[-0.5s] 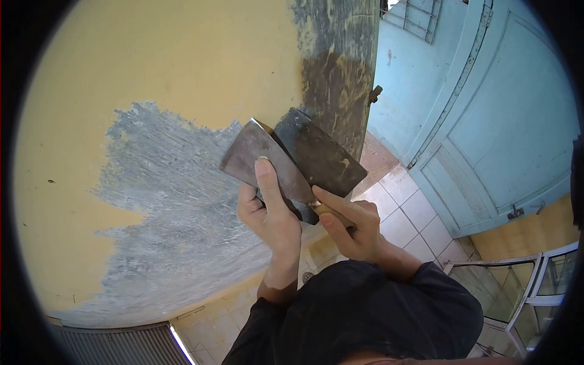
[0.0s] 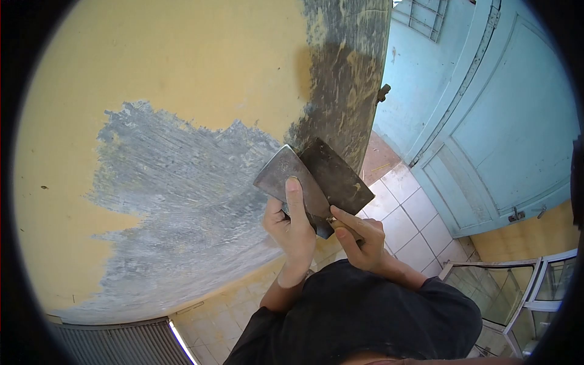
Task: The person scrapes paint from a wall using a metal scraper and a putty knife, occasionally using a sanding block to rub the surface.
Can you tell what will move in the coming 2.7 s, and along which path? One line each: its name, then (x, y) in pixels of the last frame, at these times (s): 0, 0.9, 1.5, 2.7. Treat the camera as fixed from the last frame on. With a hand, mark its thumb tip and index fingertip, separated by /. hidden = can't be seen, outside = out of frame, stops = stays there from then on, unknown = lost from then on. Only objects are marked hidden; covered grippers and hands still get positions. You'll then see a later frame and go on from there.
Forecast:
metal scraper with wooden handle: (297, 189) (285, 178) (294, 186) (301, 185)
wide dark putty knife: (335, 181) (333, 169) (336, 176) (343, 176)
left hand: (290, 182)/(304, 189) (274, 170)/(293, 176) (287, 177)/(301, 186) (290, 176)/(305, 180)

